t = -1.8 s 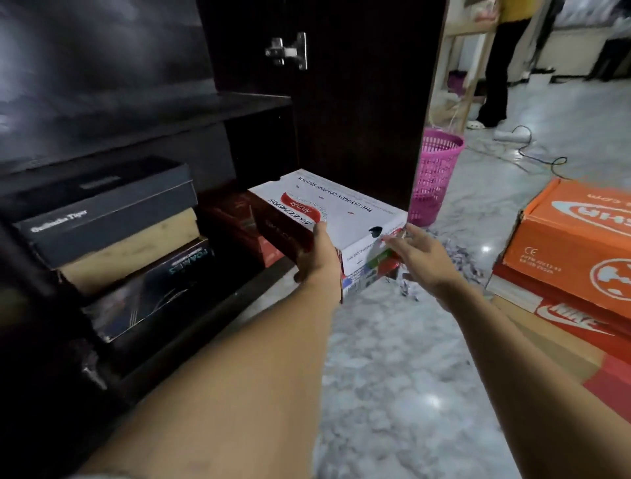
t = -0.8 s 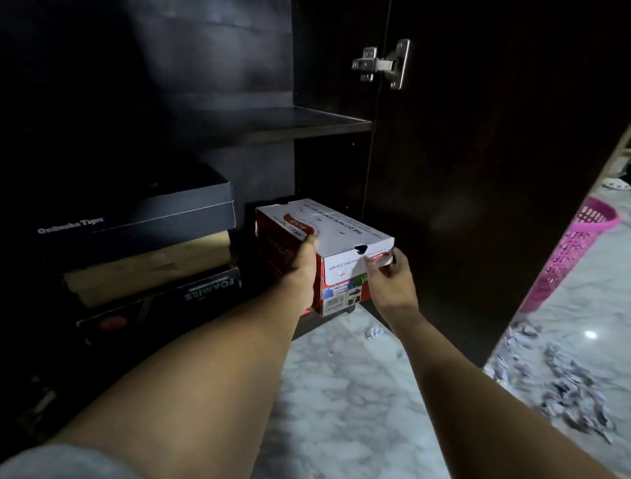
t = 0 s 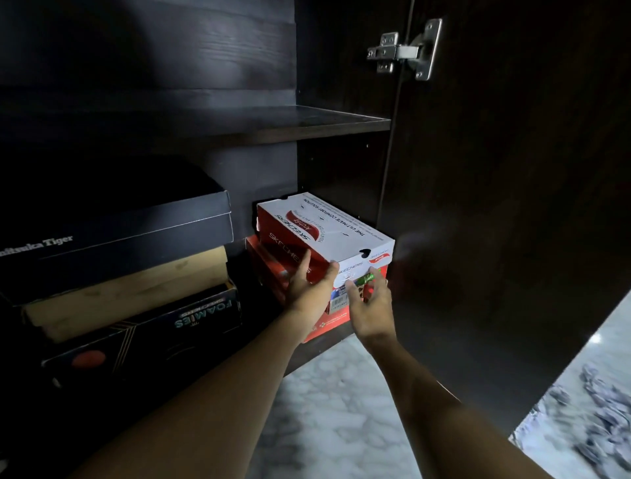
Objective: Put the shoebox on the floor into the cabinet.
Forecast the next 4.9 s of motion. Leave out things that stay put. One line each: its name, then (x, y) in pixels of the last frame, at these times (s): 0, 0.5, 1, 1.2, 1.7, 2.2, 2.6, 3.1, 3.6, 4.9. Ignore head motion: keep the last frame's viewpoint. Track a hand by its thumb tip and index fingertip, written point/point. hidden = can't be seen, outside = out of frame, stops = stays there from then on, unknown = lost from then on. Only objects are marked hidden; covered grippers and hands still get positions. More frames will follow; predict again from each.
red Skechers shoebox with white lid: (323, 242) (311, 233) (309, 230) (310, 240) stops
left hand: (336, 258)/(309, 245) (321, 247)/(304, 240) (337, 256)/(320, 245) (390, 294)/(385, 292) outside outside outside outside outside outside
right hand: (346, 282)/(368, 267) (319, 282)/(345, 259) (368, 293)/(371, 280) (409, 325)/(411, 304) outside unknown

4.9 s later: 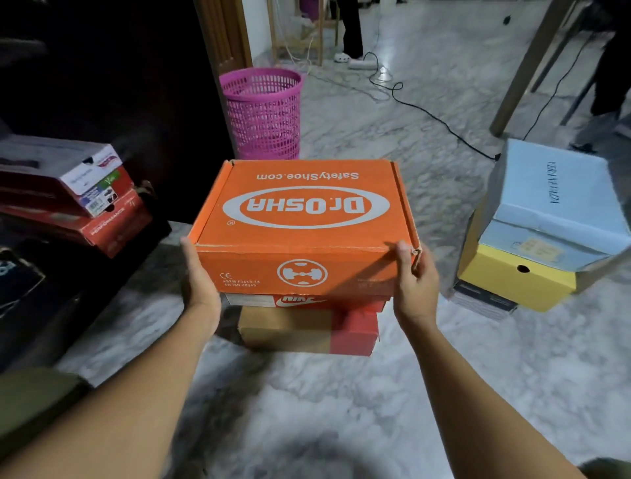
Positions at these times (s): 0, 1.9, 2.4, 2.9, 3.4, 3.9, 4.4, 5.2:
orange Dr.Osha shoebox: (304, 225) outside outside outside outside outside stops
red Nike shoebox: (304, 301) (304, 301) (304, 301) (304, 301) (304, 301) (304, 301) (296, 253) (298, 276)
right hand: (404, 239)/(396, 237) outside outside outside outside (142, 170)/(164, 147) (328, 278)/(349, 254) (352, 286)/(389, 271)

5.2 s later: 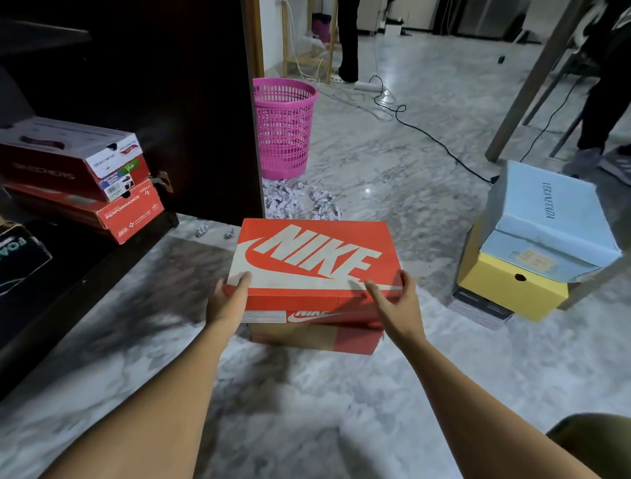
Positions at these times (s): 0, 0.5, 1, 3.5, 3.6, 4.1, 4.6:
red Nike shoebox: (315, 267) (302, 260) (226, 194) outside outside hidden hidden
left hand: (247, 273)/(237, 277) (238, 272)/(228, 277) (153, 212)/(132, 206) unknown
right hand: (366, 280)/(399, 270) (342, 289)/(380, 257) (289, 221)/(335, 185) outside outside (10, 86)/(35, 63) (263, 251)/(280, 236)

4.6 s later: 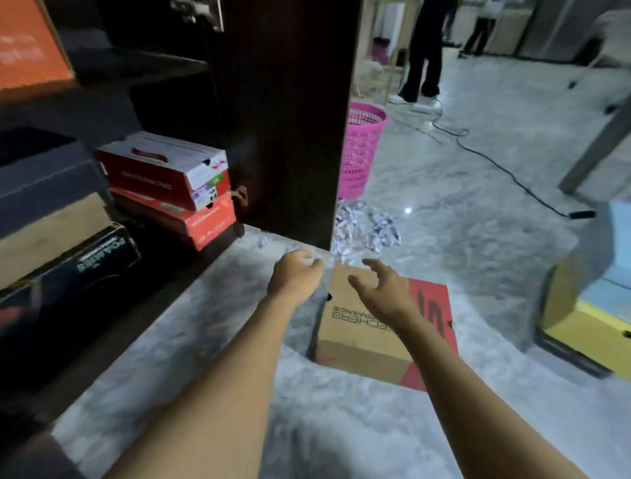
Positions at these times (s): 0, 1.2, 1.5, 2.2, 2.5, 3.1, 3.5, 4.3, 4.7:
tan and red Skechers Performance shoebox: (386, 326) (372, 331) (352, 321) (265, 193) (229, 29) outside outside outside outside
left hand: (319, 261)/(317, 260) (339, 352)/(314, 344) (321, 343)/(293, 336) (218, 231)/(180, 214) (141, 53)/(88, 26) unknown
right hand: (350, 277)/(363, 262) (396, 374)/(433, 351) (380, 357)/(418, 329) (310, 221)/(352, 178) (290, 93)/(358, 51) outside outside outside outside

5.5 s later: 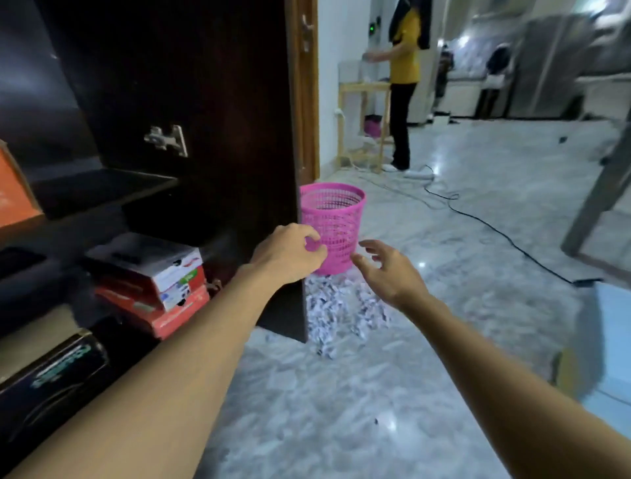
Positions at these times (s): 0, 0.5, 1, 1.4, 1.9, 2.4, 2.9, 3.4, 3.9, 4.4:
light blue Veranevada shoebox: (606, 356) (606, 356) (606, 356) outside outside (494, 361) (374, 349) (367, 354) (371, 352) (321, 310)
yellow Lace Lynelle shoebox: (567, 373) (567, 373) (567, 373) outside outside (483, 470) (369, 461) (364, 462) stops
left hand: (330, 245)/(323, 241) (514, 320)/(505, 312) (584, 458)/(551, 424) (581, 475)/(563, 452) outside/(545, 450) outside/(430, 453) outside/(335, 461) (294, 404)/(303, 400) (326, 367)/(342, 367) (280, 353)/(282, 327)
right hand: (350, 254)/(357, 244) (567, 340)/(580, 333) outside outside outside outside outside/(388, 478) (445, 426)/(433, 411) (421, 392)/(417, 373) (380, 320)/(367, 316)

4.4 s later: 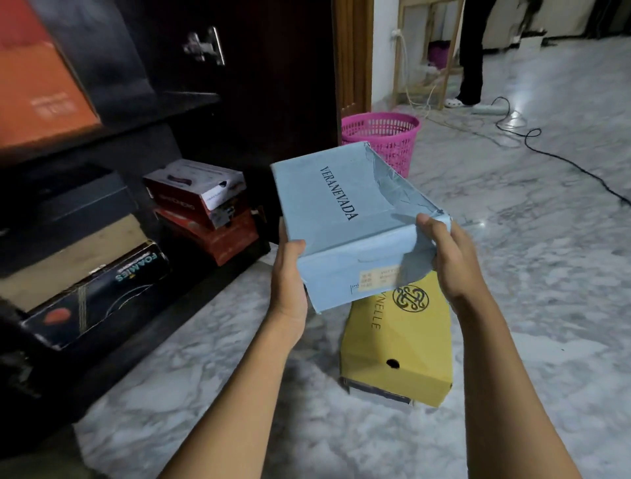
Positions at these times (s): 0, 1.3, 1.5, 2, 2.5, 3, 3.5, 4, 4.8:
light blue Veranevada shoebox: (357, 222) (196, 75) (189, 90) (178, 91) (171, 92) (160, 92) stops
yellow Lace Lynelle shoebox: (399, 336) (399, 336) (399, 336) (399, 336) (399, 336) (399, 336) (397, 316) (397, 325) (368, 304)
left hand: (309, 244)/(315, 230) (108, 10)/(96, 27) (124, 33)/(119, 54) (131, 65)/(111, 53) (120, 66)/(93, 52) (260, 117)/(255, 111) (380, 287)/(361, 271) (361, 316)/(358, 323) (344, 316)/(340, 297)
right hand: (419, 218)/(405, 220) (194, 31)/(217, 19) (181, 69)/(199, 51) (153, 84)/(178, 55) (162, 83)/(170, 56) (282, 130)/(297, 112) (412, 297)/(439, 280) (441, 337)/(462, 329) (406, 309)/(406, 295)

